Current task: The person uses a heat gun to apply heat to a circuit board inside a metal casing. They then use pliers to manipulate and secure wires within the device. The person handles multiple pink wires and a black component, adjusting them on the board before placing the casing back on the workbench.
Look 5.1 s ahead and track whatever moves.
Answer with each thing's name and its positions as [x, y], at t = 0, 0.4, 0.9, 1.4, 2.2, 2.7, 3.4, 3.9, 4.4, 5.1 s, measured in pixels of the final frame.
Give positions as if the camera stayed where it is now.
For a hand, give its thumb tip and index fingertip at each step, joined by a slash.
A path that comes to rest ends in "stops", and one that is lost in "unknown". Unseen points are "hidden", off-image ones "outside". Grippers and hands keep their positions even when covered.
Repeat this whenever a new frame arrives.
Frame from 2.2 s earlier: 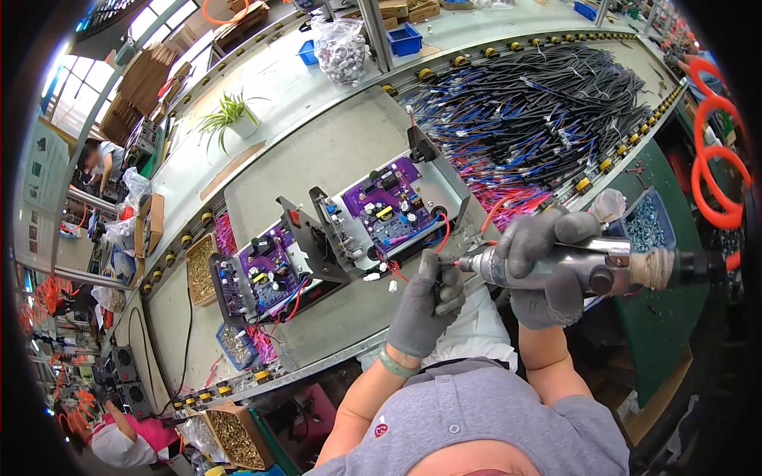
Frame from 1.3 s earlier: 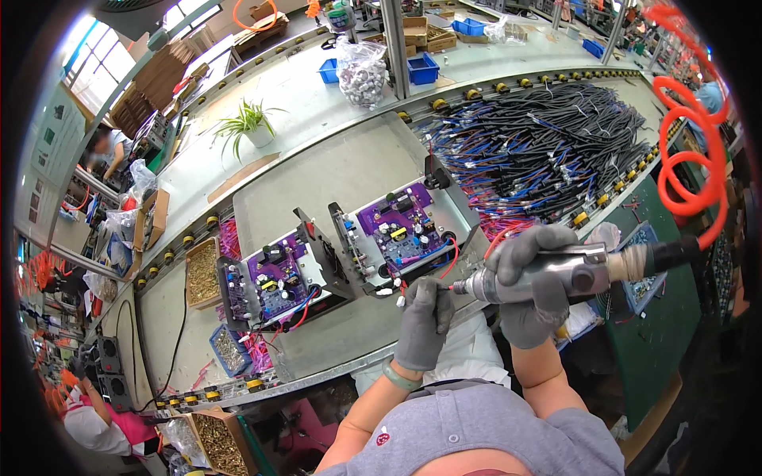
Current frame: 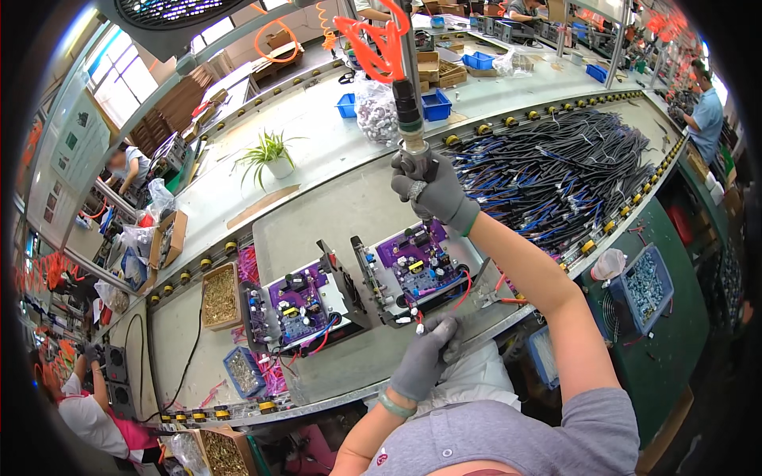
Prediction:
silver pneumatic screwdriver: [416, 161] [514, 251] [478, 307] [403, 171] [414, 179] [473, 260] [427, 181] [409, 239] [527, 298] [548, 289]
metal casing with purple circuit board: [419, 264] [419, 264] [419, 264] [419, 264] [419, 264] [419, 264] [417, 267] [500, 216] stops
left hand: [451, 319]/[461, 321] [417, 296]/[435, 300] [431, 301]/[445, 309] [453, 330]/[461, 317] [424, 326]/[434, 322] [447, 308]/[457, 314] [405, 325]/[417, 326] [382, 348]/[392, 344] [228, 395]/[238, 383] [231, 303]/[233, 300]
right hand: [390, 180]/[399, 171] [516, 264]/[492, 217] [513, 308]/[491, 283] [388, 168]/[391, 156] [392, 185]/[394, 169] [513, 242]/[509, 203] [410, 204]/[409, 188] [472, 205]/[467, 188] [574, 250]/[561, 230] [588, 277]/[590, 257]

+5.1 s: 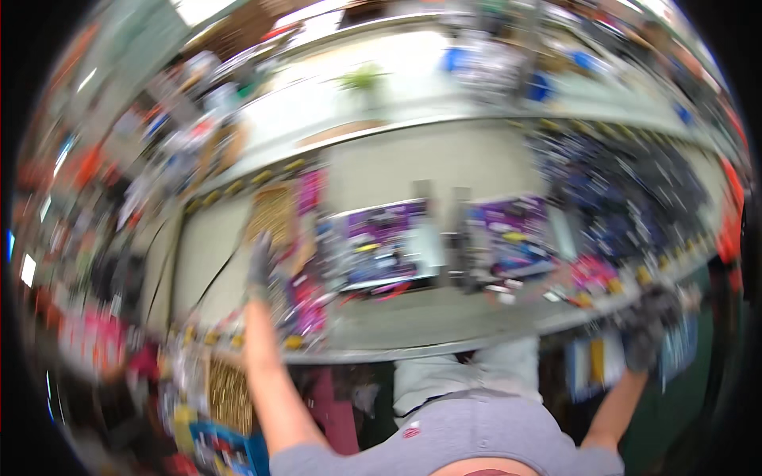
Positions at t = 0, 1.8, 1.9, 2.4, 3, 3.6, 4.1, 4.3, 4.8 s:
silver pneumatic screwdriver: [655, 309] [637, 327] stops
metal casing with purple circuit board: [381, 244] [447, 254] [450, 260] stops
large grey work pallet: [441, 228] [491, 221] stops
left hand: [267, 235]/[268, 232] [412, 310]/[405, 296] [389, 314]/[377, 282] [410, 242]/[419, 226] stops
right hand: [645, 302]/[650, 283] [500, 285]/[509, 243] [533, 278]/[535, 219] [466, 207]/[458, 202] [465, 197]/[459, 191] [479, 202]/[478, 201] [478, 210]/[483, 206] [475, 212]/[482, 211] [473, 211]/[478, 210]

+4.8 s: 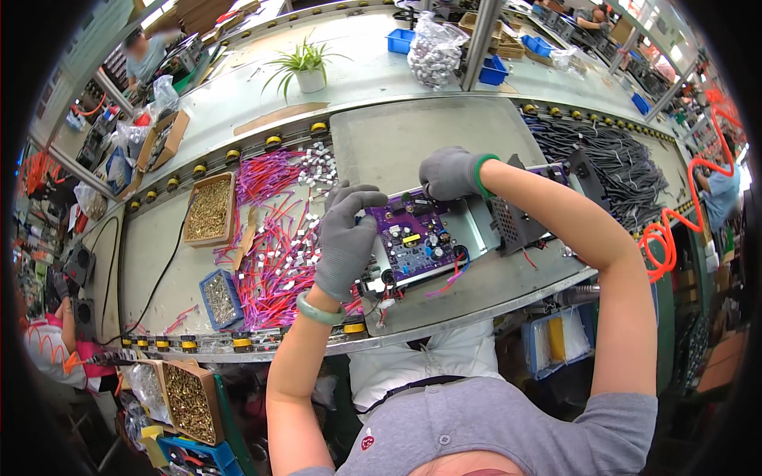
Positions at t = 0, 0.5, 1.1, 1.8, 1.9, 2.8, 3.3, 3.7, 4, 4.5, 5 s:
left hand: [367, 220]/[383, 203] [415, 213]/[415, 189] [450, 224]/[445, 231] [376, 211]/[375, 202] [373, 212]/[374, 203] [370, 210]/[368, 202] [470, 241]/[457, 228] [444, 240]/[435, 231] [381, 214]/[373, 196] [375, 219]/[375, 206] [368, 219]/[373, 205]
right hand: [435, 191]/[439, 191] [462, 232]/[451, 225] [457, 223]/[458, 219] [445, 230]/[443, 226] [444, 228]/[444, 228] [445, 239]/[425, 227] [470, 225]/[459, 214] [455, 231]/[457, 223] [460, 216]/[458, 217] [449, 220]/[456, 219] [455, 224]/[457, 221]

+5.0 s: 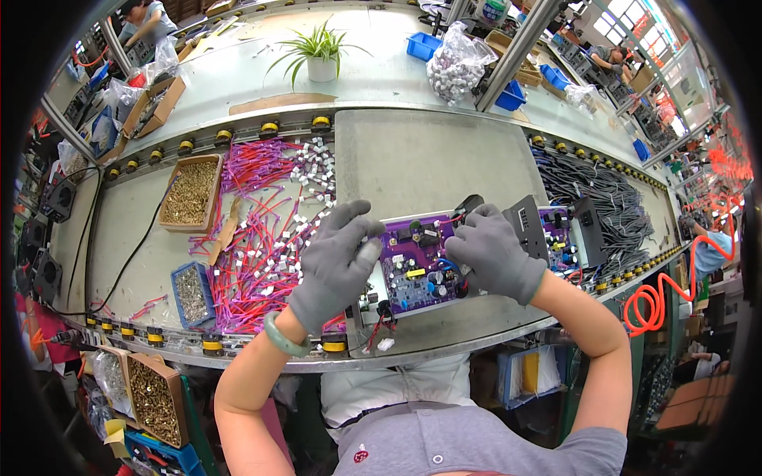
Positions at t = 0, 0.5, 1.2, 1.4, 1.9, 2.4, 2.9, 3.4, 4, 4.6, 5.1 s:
left hand: [370, 240]/[377, 225] [352, 314]/[337, 289] [346, 347]/[340, 342] [359, 255]/[348, 255] [364, 220]/[361, 225] [358, 222]/[358, 235] [353, 228]/[345, 232] [361, 246]/[365, 225] [356, 259]/[345, 216] [345, 279]/[352, 244] [351, 278]/[349, 247]
right hand: [458, 254]/[461, 253] [455, 291]/[452, 279] [395, 315]/[395, 304] [390, 323]/[385, 309] [389, 304]/[394, 297] [381, 302]/[388, 295] [386, 262]/[393, 247] [380, 244]/[373, 239] [379, 254]/[377, 243] [374, 257]/[369, 249] [383, 257]/[377, 249]

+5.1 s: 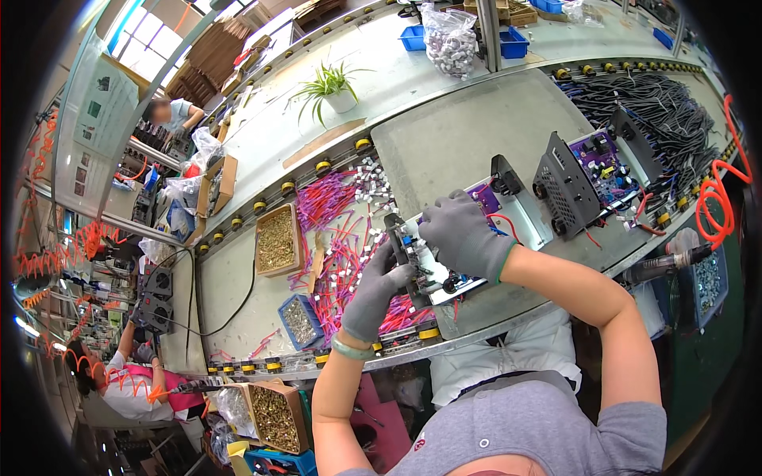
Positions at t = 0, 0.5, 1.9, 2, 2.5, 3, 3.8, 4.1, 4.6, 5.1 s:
black wire with white connectors: hidden hidden hidden hidden hidden hidden [417, 197] [442, 235] [440, 245] [435, 252]
left hand: [411, 267]/[411, 242] [411, 267]/[412, 241] [414, 260]/[389, 227] [423, 277]/[406, 239] [427, 277]/[396, 231] [346, 248]/[347, 241] [415, 200]/[416, 192] [438, 229]/[437, 223] [441, 229]/[437, 225] [434, 238]/[409, 226]
right hand: [443, 242]/[436, 236] [436, 244]/[432, 239] [426, 235]/[428, 232] [427, 242]/[429, 238] [423, 247]/[427, 249] [502, 193]/[494, 179] [502, 204]/[498, 197] [499, 206]/[496, 200] [498, 205]/[493, 201] [496, 210]/[492, 207]

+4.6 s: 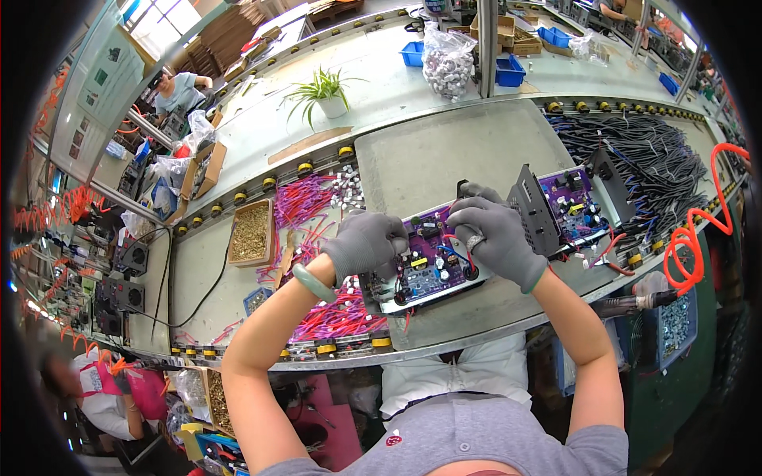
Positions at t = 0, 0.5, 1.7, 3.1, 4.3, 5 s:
metal casing with purple circuit board: [426, 255] [422, 259] [430, 252] [430, 253] [413, 264] [430, 255]
black wire with white connectors: [399, 259] [395, 266] [376, 244] hidden hidden hidden
red wire with pink ends: hidden hidden hidden [336, 288] [376, 255] [386, 191]
red wire with pink ends: hidden hidden hidden hidden [401, 230] [474, 232]
left hand: [401, 244]/[399, 241] [394, 253]/[374, 238] [368, 229]/[363, 220] [344, 303]/[340, 300] [360, 278]/[359, 274] [400, 227]/[397, 222]
right hand: [458, 229]/[454, 224] [456, 233]/[452, 230] [383, 242]/[379, 231] [474, 227]/[465, 215] [420, 262]/[410, 242] [461, 241]/[457, 232]

